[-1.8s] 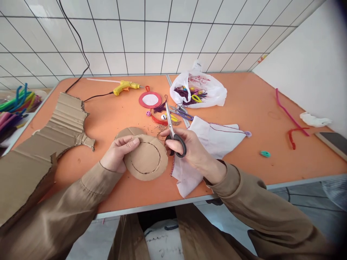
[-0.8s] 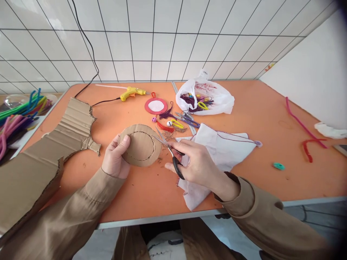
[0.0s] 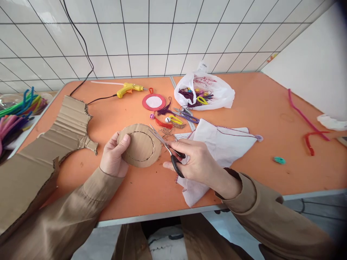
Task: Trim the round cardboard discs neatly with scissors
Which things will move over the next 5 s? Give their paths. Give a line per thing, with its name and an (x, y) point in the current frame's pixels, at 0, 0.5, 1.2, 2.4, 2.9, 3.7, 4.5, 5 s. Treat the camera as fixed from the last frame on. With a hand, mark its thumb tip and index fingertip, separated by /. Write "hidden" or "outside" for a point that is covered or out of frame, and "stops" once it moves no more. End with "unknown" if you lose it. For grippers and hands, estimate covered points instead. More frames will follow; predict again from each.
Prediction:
black-handled scissors: (170, 151) (170, 151) (173, 149) (179, 144) (178, 150) stops
cardboard disc with scored ring: (140, 145) (140, 146) (140, 145) (154, 154) (151, 157) stops
left hand: (130, 133)/(130, 134) (129, 133)/(131, 133) (128, 132)/(130, 132) (154, 152)/(154, 145) (152, 157)/(152, 145) (152, 157)/(152, 148) stops
right hand: (164, 161)/(179, 161) (162, 162)/(182, 163) (162, 165)/(170, 160) (169, 156)/(179, 155) (175, 164)/(168, 145) (175, 163)/(169, 148) (176, 161)/(173, 153) (175, 164)/(185, 163)

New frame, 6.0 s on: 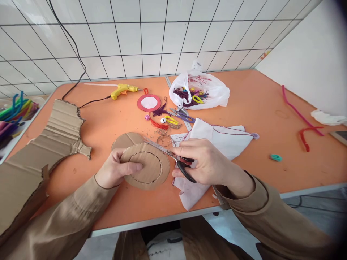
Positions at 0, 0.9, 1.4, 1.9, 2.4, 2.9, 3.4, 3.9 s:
black-handled scissors: (173, 155) (170, 155) (170, 156) (170, 155) (171, 156) (171, 156) (174, 150) (177, 142)
cardboard disc with scored ring: (145, 166) (143, 165) (143, 167) (143, 167) (143, 165) (143, 167) (141, 161) (153, 158)
left hand: (145, 166)/(147, 157) (144, 167)/(146, 154) (144, 169)/(146, 157) (144, 167)/(146, 155) (144, 166)/(144, 155) (142, 166)/(144, 156) (141, 160)/(141, 152) (145, 157)/(149, 154)
right hand: (172, 166)/(181, 168) (169, 168)/(164, 152) (169, 166)/(165, 153) (170, 165)/(166, 154) (170, 167)/(177, 165) (169, 167)/(178, 167) (167, 165)/(168, 157) (167, 152)/(175, 155)

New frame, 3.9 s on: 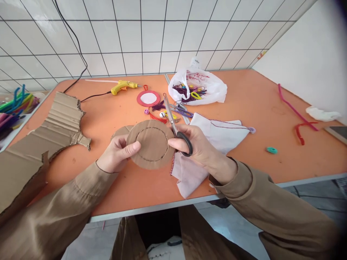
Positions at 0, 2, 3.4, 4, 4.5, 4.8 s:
black-handled scissors: (175, 130) (176, 124) (176, 122) (174, 131) stops
cardboard disc with scored ring: (151, 144) (148, 136) (149, 135) (147, 139) stops
left hand: (143, 141)/(147, 141) (112, 120)/(141, 143) (139, 136)/(134, 143) (136, 134)/(130, 143) (136, 134)/(135, 139) (137, 136)/(138, 139)
right hand: (165, 140)/(173, 143) (161, 131)/(168, 133) (163, 131)/(169, 132) (161, 140)/(170, 140) stops

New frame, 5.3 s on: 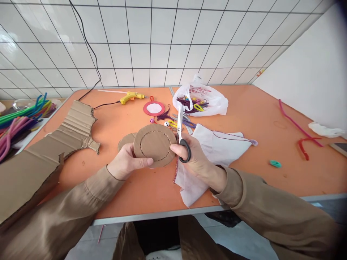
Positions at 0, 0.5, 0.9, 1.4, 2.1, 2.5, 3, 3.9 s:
left hand: (156, 161)/(157, 145) (155, 160)/(157, 138) (159, 163)/(155, 160) (162, 162)/(159, 160) (160, 160)/(158, 157) (159, 161)/(158, 158) (158, 159)/(156, 158) (160, 156)/(157, 161)
right hand: (169, 146)/(172, 146) (167, 153)/(171, 149) (168, 152)/(170, 148) (167, 148)/(171, 147) (166, 151)/(169, 149) stops

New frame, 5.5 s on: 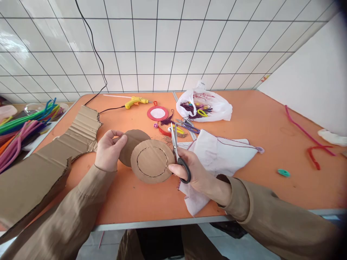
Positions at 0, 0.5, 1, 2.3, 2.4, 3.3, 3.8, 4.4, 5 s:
black-handled scissors: (177, 155) (179, 150) (185, 146) (184, 148) (184, 149) (180, 145) (182, 146) (181, 148) (179, 146)
cardboard disc with scored ring: (152, 161) (155, 155) (157, 153) (157, 149) (157, 150) (158, 150) (158, 148) (157, 149) (146, 145)
left hand: (129, 134)/(122, 137) (141, 140)/(145, 142) (142, 143)/(143, 144) (152, 150)/(144, 150) (152, 150)/(144, 150) (155, 153)/(150, 156) (157, 154)/(153, 154) (158, 160)/(155, 158) (146, 156)/(141, 153)
right hand: (169, 165)/(179, 166) (168, 156)/(170, 153) (171, 153)/(173, 142) (170, 156)/(173, 149) (170, 156)/(174, 150) (171, 148)/(172, 152) (170, 152)/(175, 152) (170, 156)/(174, 153) (169, 153)/(169, 146)

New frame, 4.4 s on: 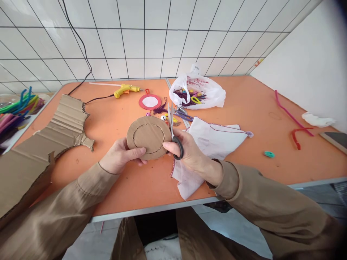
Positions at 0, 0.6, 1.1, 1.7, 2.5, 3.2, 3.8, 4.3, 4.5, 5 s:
black-handled scissors: (173, 136) (171, 134) (170, 136) (175, 132) (180, 132) (175, 138) (178, 132) (173, 135) (173, 140) (165, 151)
cardboard disc with scored ring: (149, 138) (137, 136) (137, 140) (140, 138) (152, 140) (149, 138) (148, 144) (140, 142) (135, 140) (130, 136)
left hand: (150, 150)/(147, 148) (137, 146)/(132, 144) (131, 137)/(120, 133) (135, 139)/(127, 132) (143, 141)/(137, 145) (150, 145)/(145, 146) (131, 142)/(146, 135) (142, 144)/(138, 138) (138, 141)/(135, 129) (134, 138)/(130, 127)
right hand: (162, 144)/(166, 141) (161, 142)/(161, 135) (159, 144)/(159, 138) (159, 143)/(163, 129) (165, 140)/(169, 137) (160, 148)/(170, 145) (170, 134)/(167, 138) (162, 143)/(163, 142) (163, 153)/(165, 138) (160, 164)/(178, 160)

